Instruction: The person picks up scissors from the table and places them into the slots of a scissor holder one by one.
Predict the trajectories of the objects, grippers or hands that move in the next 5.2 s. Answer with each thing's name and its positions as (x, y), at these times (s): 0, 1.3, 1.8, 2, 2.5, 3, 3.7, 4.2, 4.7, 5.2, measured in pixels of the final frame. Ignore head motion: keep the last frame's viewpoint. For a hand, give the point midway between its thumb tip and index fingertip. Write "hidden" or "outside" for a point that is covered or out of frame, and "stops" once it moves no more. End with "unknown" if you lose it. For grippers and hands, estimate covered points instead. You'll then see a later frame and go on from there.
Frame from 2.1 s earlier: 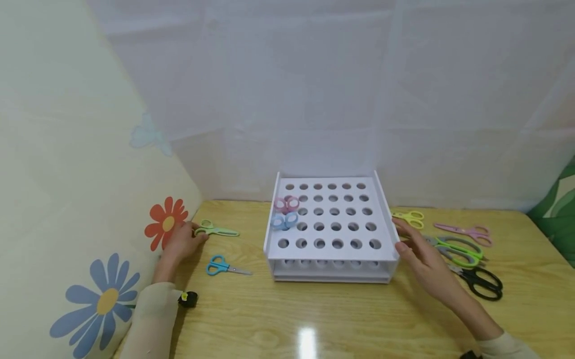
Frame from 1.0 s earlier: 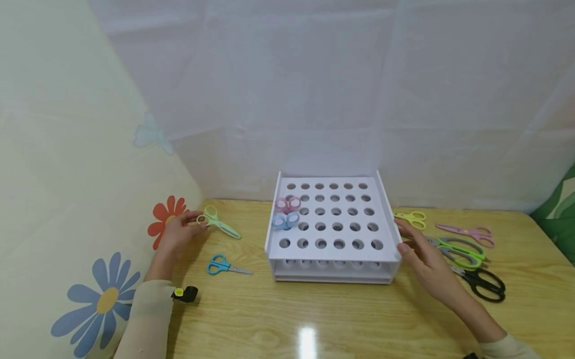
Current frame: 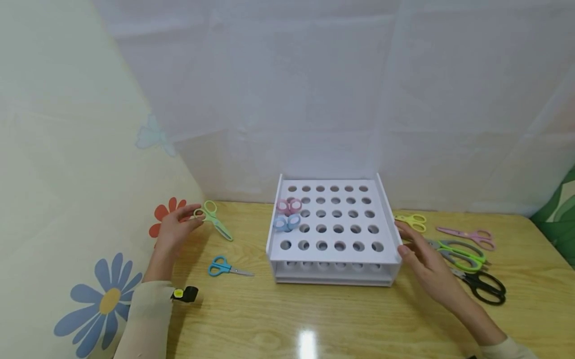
small light green scissors: (214, 219) (215, 203) (218, 199) (222, 199) (238, 205) (256, 211) (271, 214) (276, 217) (282, 226) (286, 230)
left hand: (191, 211) (195, 195) (196, 191) (198, 191) (214, 194) (230, 200) (247, 205) (253, 209) (263, 220) (269, 232)

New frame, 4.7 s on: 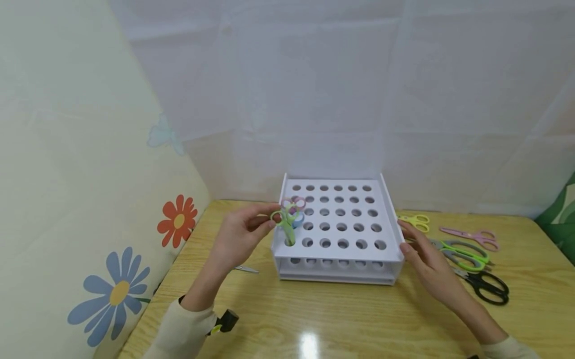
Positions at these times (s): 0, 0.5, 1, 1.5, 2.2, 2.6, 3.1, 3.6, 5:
small light green scissors: (287, 223) (290, 228) (291, 232) (292, 233) stops
left hand: (268, 217) (274, 229) (277, 237) (276, 240) (280, 231) (268, 219) (236, 221) (211, 224) (218, 261)

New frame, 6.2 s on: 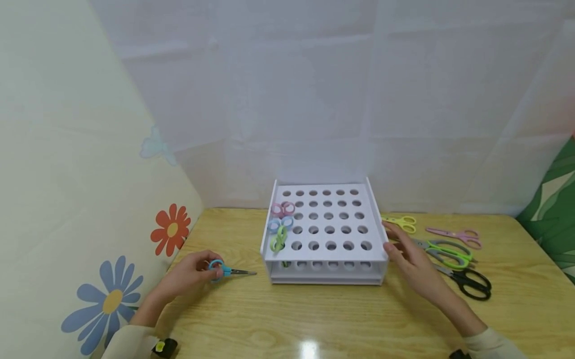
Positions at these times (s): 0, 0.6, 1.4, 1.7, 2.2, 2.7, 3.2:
small teal-blue scissors: (225, 270) (223, 267) (215, 268) (217, 266) (224, 262) (258, 245) (291, 218)
left hand: (213, 268) (208, 259) (208, 254) (213, 251) (235, 246) (268, 230) (289, 207)

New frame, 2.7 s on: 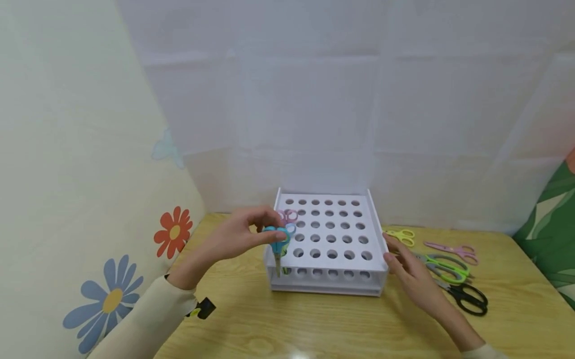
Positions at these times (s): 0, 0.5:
small teal-blue scissors: (278, 246) (299, 225)
left hand: (273, 235) (294, 214)

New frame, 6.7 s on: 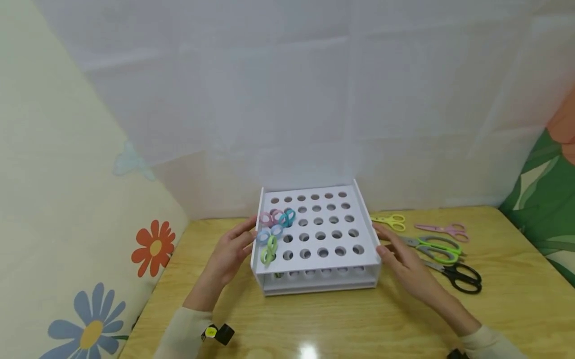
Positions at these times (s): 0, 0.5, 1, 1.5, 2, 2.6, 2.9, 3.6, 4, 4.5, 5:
right hand: (367, 235) (367, 236) (367, 236) (372, 233) (393, 230) (419, 230) (423, 240) (432, 250) stops

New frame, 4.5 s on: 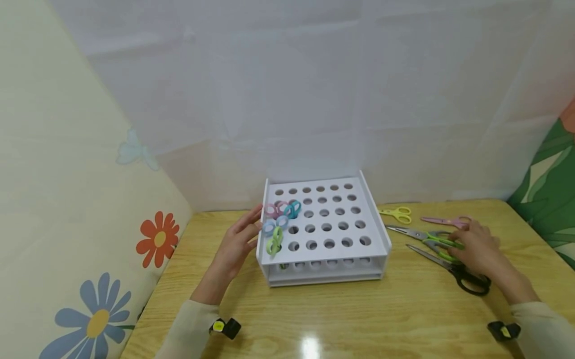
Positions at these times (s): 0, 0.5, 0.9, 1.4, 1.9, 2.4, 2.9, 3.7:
large green and gray kitchen scissors: (431, 238) (430, 238) (427, 237) (425, 237) (428, 226) (427, 227) (429, 232) hidden
right hand: (439, 247) (437, 247) (432, 238) (433, 236) (442, 220) (443, 214) (448, 201) unknown

